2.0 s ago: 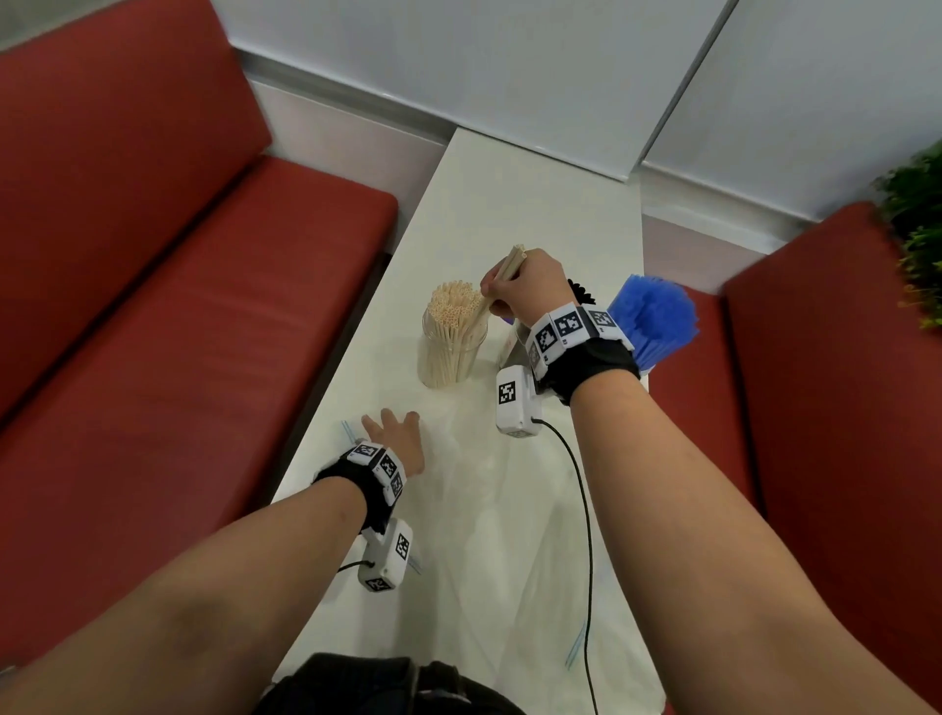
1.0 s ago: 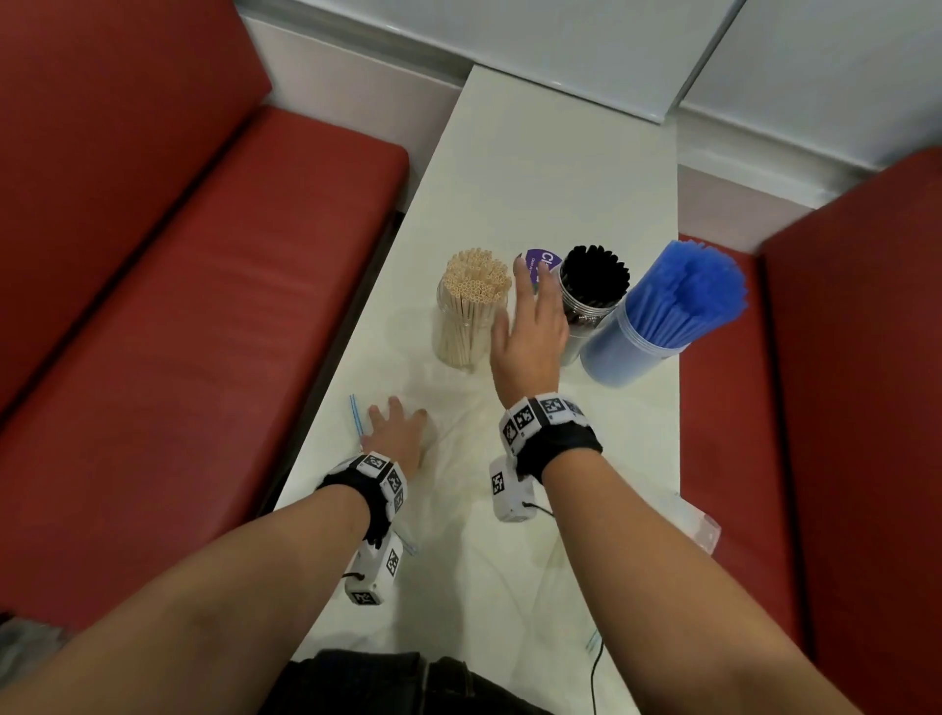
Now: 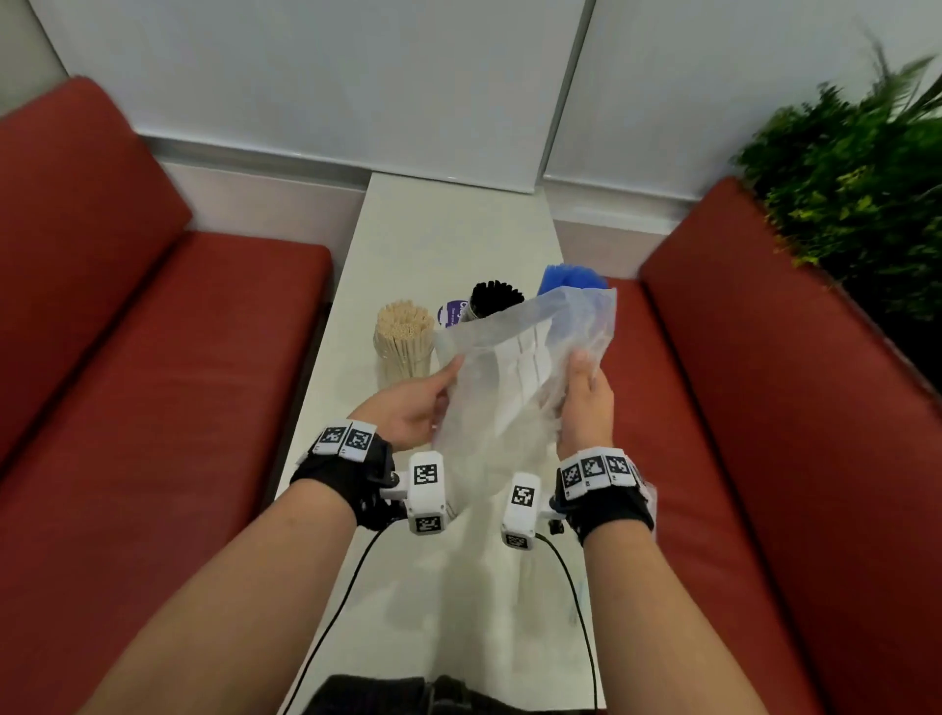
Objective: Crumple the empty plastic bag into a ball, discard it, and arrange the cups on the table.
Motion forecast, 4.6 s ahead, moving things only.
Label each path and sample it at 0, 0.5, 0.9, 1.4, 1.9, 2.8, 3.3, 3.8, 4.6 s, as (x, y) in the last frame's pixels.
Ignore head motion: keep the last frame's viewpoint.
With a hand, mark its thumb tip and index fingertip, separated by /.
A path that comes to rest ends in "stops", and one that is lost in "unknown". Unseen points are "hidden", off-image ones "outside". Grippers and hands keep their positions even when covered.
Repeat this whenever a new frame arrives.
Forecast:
clear zip plastic bag: (512, 383) (532, 276) (492, 248) (523, 352) (549, 368) (547, 329) (524, 380) (540, 343) (608, 513)
left hand: (465, 351)/(477, 383) (475, 194)/(468, 228) (393, 181)/(366, 224) (540, 290)/(524, 293) (484, 335)/(474, 330) (468, 295)/(479, 286) (454, 329)/(472, 343) (496, 224)/(483, 190) (583, 520)/(563, 463)
right hand: (573, 353)/(559, 371) (562, 326)/(564, 315) (603, 285)/(594, 302) (553, 321)/(599, 231) (627, 308)/(615, 322) (608, 333)/(603, 327) (569, 382)/(565, 304) (579, 386)/(574, 376) (595, 567)/(662, 562)

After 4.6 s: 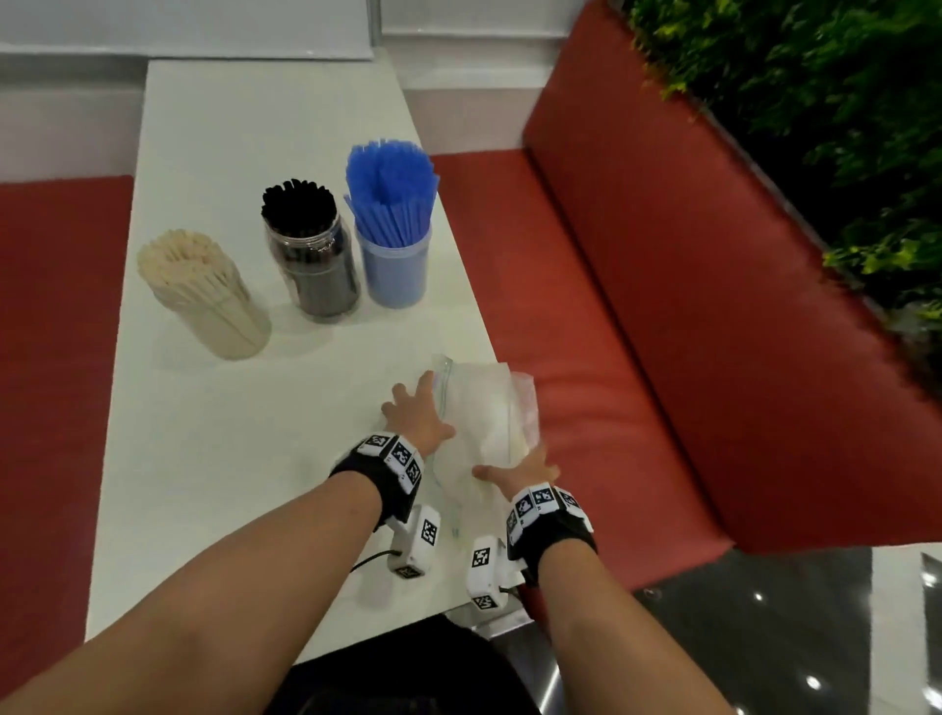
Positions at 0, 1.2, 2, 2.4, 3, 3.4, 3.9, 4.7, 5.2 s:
clear zip plastic bag: (478, 416) (216, 316) outside outside (113, 602) (183, 596) (125, 612) hidden hidden
clear jar of black straws: (311, 251) (311, 251) (311, 251) (311, 251) (311, 251) (311, 251) (311, 251) (311, 251) (283, 233)
left hand: (453, 429)/(427, 375) (111, 230)/(181, 245) outside outside (109, 618)/(127, 609) (189, 605)/(191, 602) (133, 617)/(123, 614) (84, 292)/(103, 265) (311, 280)/(282, 236)
right hand: (473, 471)/(544, 445) (246, 249)/(206, 246) outside outside (112, 590)/(112, 587) (189, 589)/(187, 581) unknown

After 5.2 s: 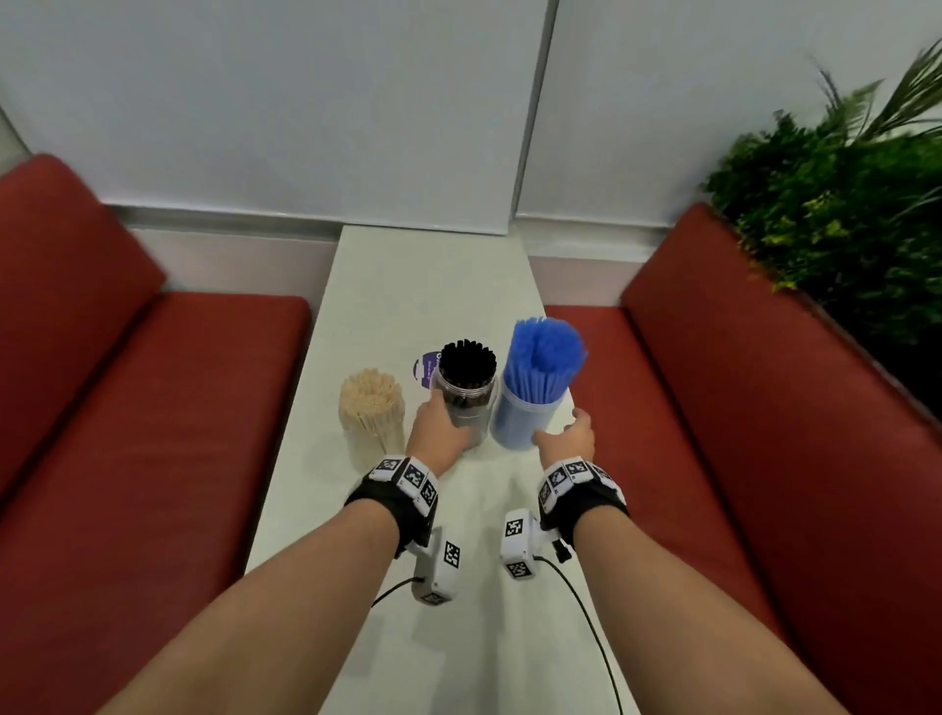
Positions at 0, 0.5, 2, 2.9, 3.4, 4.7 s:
clear cup of wood-colored straws: (372, 417) (372, 417) (372, 417) (390, 369) (408, 336) (417, 335)
clear jar of black straws: (465, 391) (467, 371) (468, 326) stops
cup of blue straws: (534, 383) (527, 367) (527, 324) (527, 324) (527, 324) (535, 316)
left hand: (477, 430)/(455, 388) (494, 370)/(453, 346) (388, 372)/(344, 341) (397, 383)/(379, 347) (411, 351)/(391, 319) (525, 267)/(526, 263)
right hand: (535, 436)/(573, 412) (511, 373)/(539, 346) (390, 429)/(438, 371) (383, 387)/(405, 359) (409, 361)/(420, 346) (517, 330)/(550, 288)

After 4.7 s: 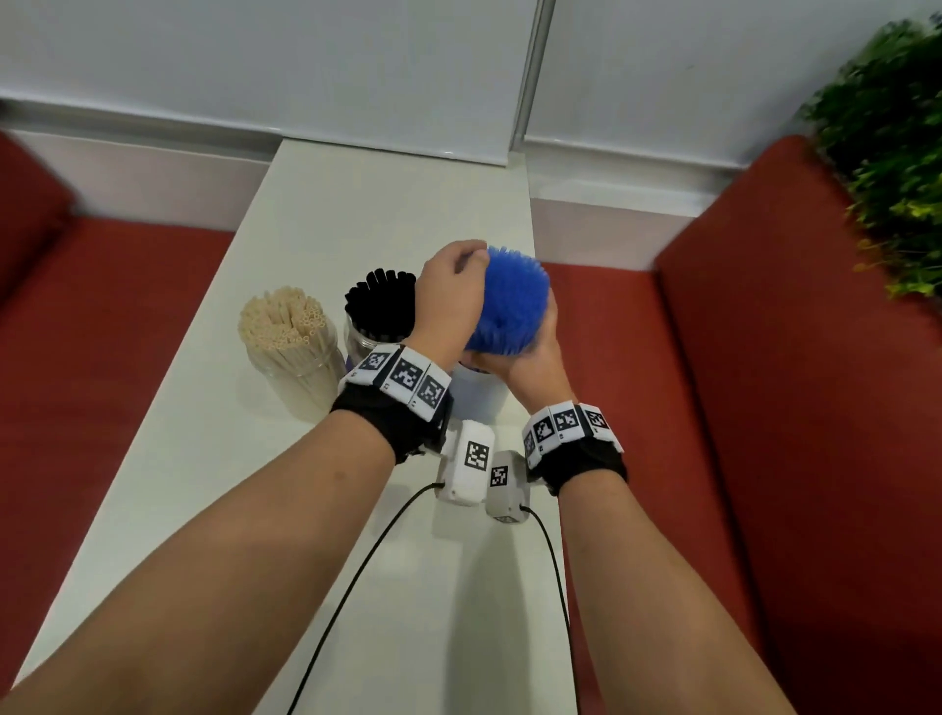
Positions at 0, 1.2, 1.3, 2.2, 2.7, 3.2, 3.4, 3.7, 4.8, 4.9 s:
clear jar of black straws: (381, 321) (381, 321) (381, 321) (381, 321) (381, 321) (381, 321) (381, 321) (381, 321) (363, 311) (373, 314)
cup of blue straws: (497, 327) (503, 320) (509, 315) (493, 320) (504, 314) (489, 313) (481, 310) (479, 323) (515, 312) (515, 312)
left hand: (478, 252)/(484, 241) (513, 275)/(479, 268) (513, 281)/(492, 269) (502, 370)/(459, 312) (543, 386)/(459, 319) (542, 355)/(453, 312) (533, 342)/(470, 312) (490, 392)/(457, 367) (406, 327)/(362, 292) (423, 335)/(365, 294)
right hand: (461, 355)/(527, 284) (468, 350)/(540, 282) (474, 341)/(534, 280) (481, 279)/(505, 241) (582, 288)/(564, 297) (495, 258)/(521, 216) (469, 279)/(492, 237) (481, 258)/(509, 220) (333, 246)/(350, 241) (324, 228)/(342, 220)

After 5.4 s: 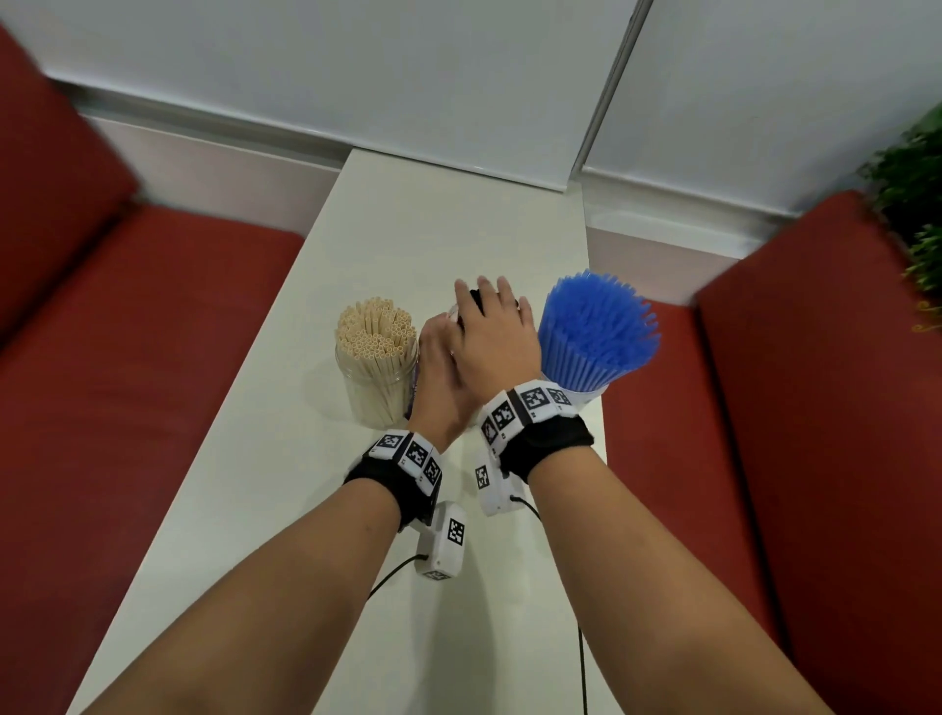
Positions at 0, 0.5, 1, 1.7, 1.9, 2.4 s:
clear cup of wood-colored straws: (377, 361) (377, 361) (377, 361) (360, 352) (367, 368) (379, 361)
left hand: (495, 348)/(463, 313) (500, 366)/(456, 319) (489, 346)/(447, 305) (386, 410)/(339, 326) (368, 338)/(367, 321) (403, 380)/(357, 319)
right hand: (444, 316)/(457, 280) (457, 308)/(458, 304) (456, 329)/(479, 290) (320, 340)/(358, 269) (324, 331)/(351, 312) (332, 271)/(340, 237)

